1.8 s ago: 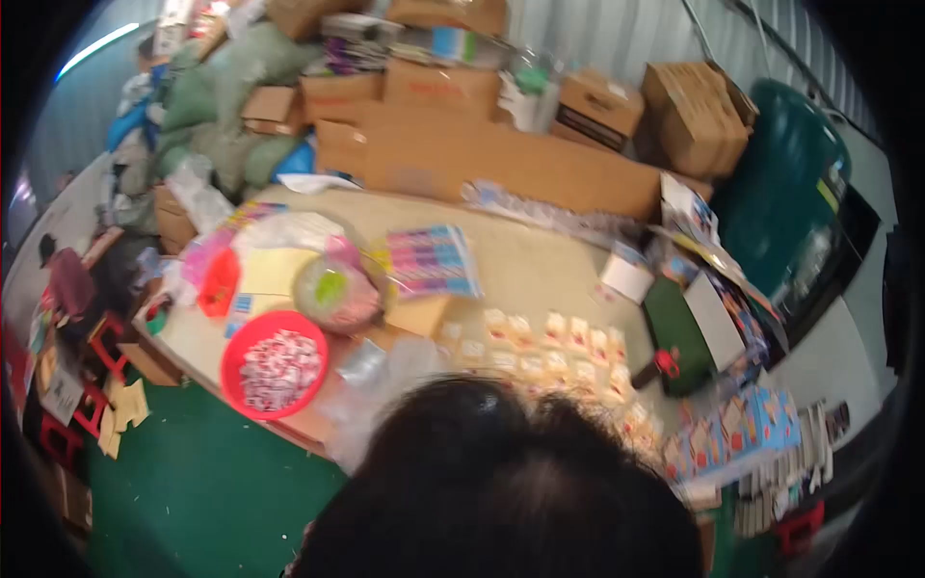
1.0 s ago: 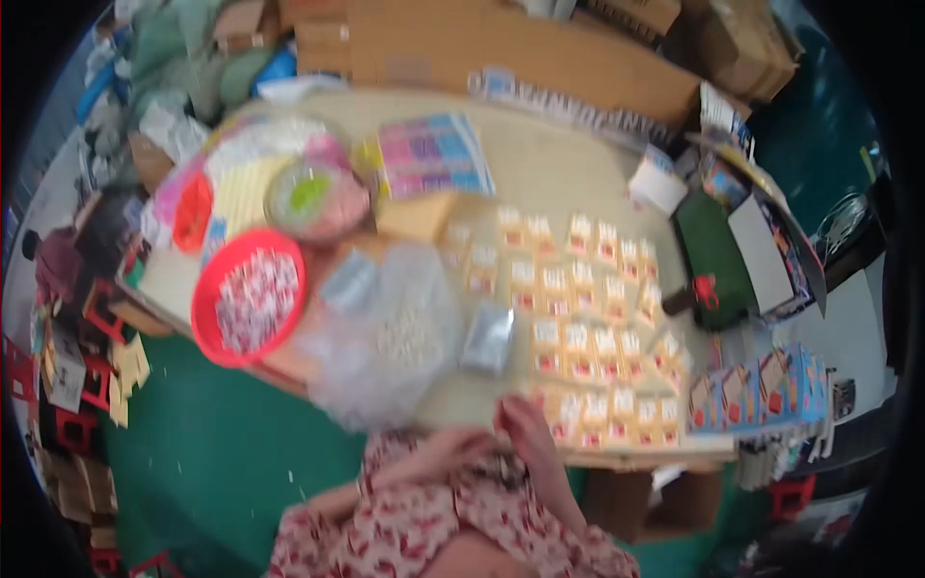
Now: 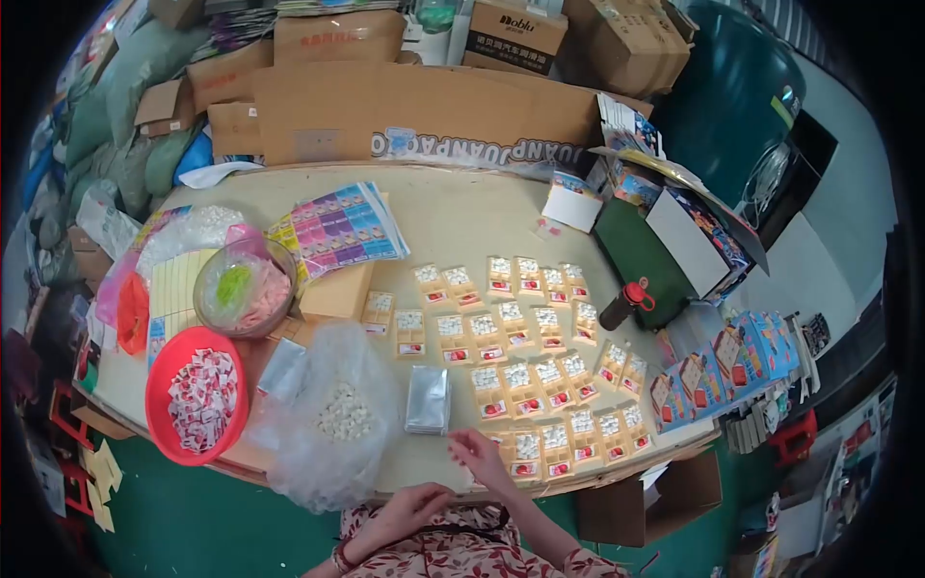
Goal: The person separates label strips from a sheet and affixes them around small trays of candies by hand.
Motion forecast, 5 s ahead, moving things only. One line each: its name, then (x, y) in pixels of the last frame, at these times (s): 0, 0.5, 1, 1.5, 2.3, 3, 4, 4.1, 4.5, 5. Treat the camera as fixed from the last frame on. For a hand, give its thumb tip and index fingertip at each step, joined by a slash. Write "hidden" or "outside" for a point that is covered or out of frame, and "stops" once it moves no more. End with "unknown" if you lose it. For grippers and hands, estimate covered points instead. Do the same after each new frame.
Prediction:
left hand: (444, 500)/(448, 494) (375, 468)/(366, 428) (392, 472)/(394, 439) (403, 470)/(414, 447) unknown
right hand: (453, 443)/(452, 434) (421, 417)/(427, 383) (430, 411)/(437, 380) (464, 393)/(467, 371) (447, 401)/(447, 384) (456, 415)/(457, 392) (455, 415)/(454, 392) (454, 419)/(452, 397) (457, 423)/(456, 404) (445, 425)/(447, 400)

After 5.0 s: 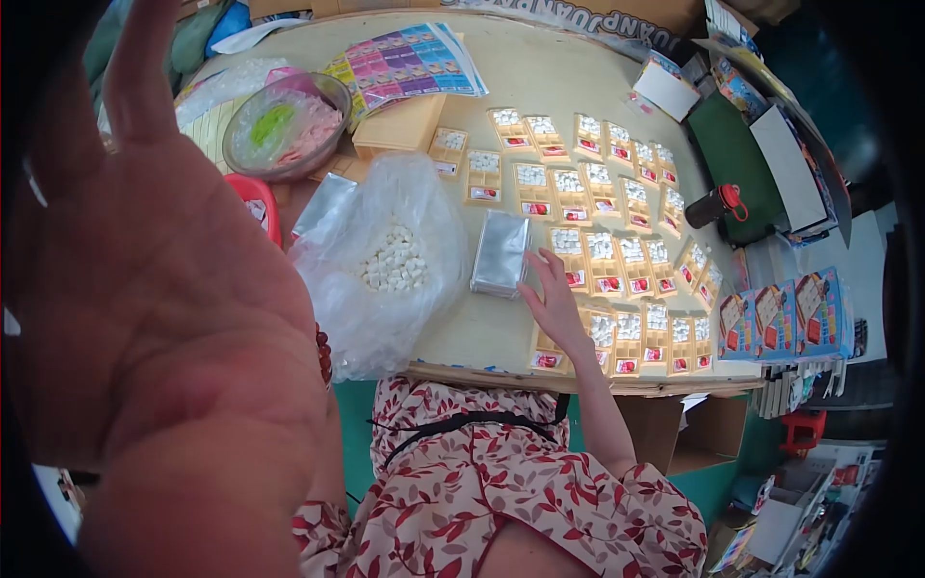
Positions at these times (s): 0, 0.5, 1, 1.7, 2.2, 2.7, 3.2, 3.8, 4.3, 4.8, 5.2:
silver foil pouch: (500, 250) (500, 250) (503, 251) (502, 248) (516, 248) (541, 258) (503, 248) (512, 246) (504, 308) (510, 248) (506, 248)
right hand: (522, 286)/(529, 254) (516, 274)/(532, 242) (517, 251)/(530, 248) (518, 237)/(528, 240) (531, 237)/(535, 239) (561, 245)/(556, 247) (523, 240)/(534, 237) (531, 246)/(532, 237) (527, 289)/(521, 279) (525, 239)/(538, 240) (530, 242)/(540, 235)

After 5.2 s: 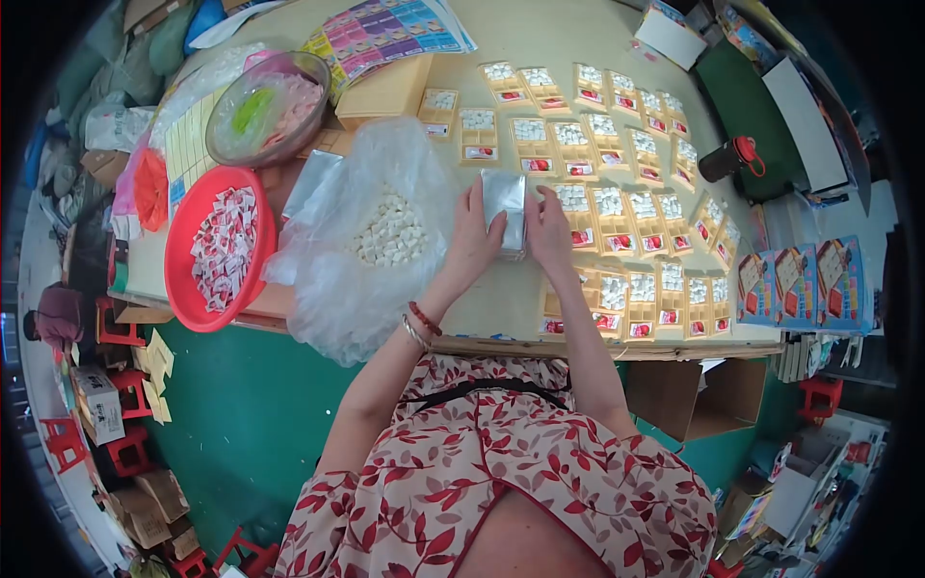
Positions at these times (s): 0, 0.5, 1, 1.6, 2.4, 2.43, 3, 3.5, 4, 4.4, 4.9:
left hand: (498, 214)/(479, 179) (138, 296)/(136, 197) unknown
right hand: (530, 202)/(541, 193) (642, 220)/(644, 205) unknown

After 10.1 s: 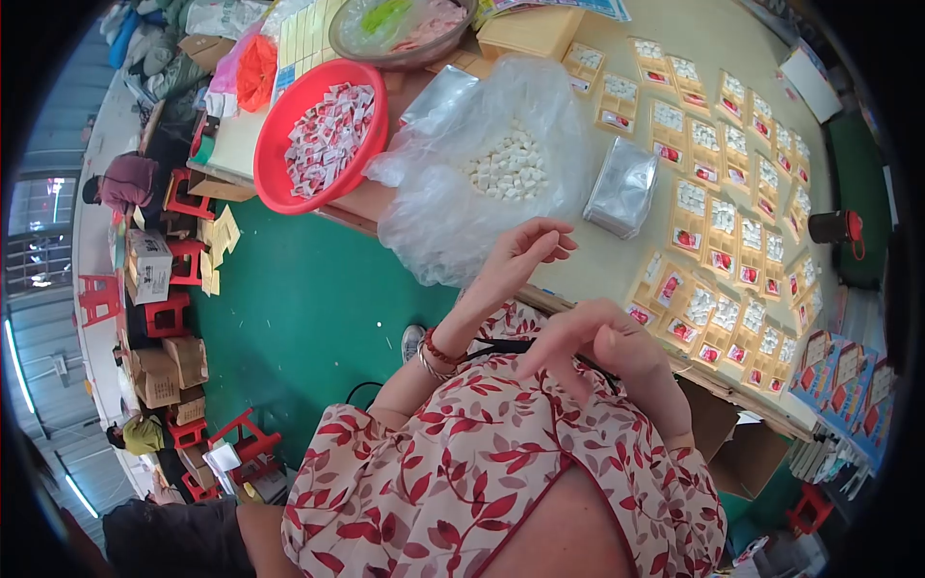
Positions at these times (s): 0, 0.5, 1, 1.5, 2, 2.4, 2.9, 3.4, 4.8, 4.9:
left hand: (557, 234)/(572, 230) (567, 229)/(581, 225) (570, 231)/(584, 226) (569, 230)/(583, 225) (530, 199)/(546, 192) (463, 193)/(425, 134) (443, 171)/(417, 128) (456, 173)/(448, 147) (62, 354)/(25, 301) (63, 349)/(30, 299)
right hand: (626, 341)/(513, 357) (665, 318)/(557, 292) (600, 401)/(505, 338) (565, 370)/(517, 331) (583, 334)/(553, 310) (583, 284)/(569, 256) (530, 159)/(525, 131) (654, 250)/(652, 233) unknown

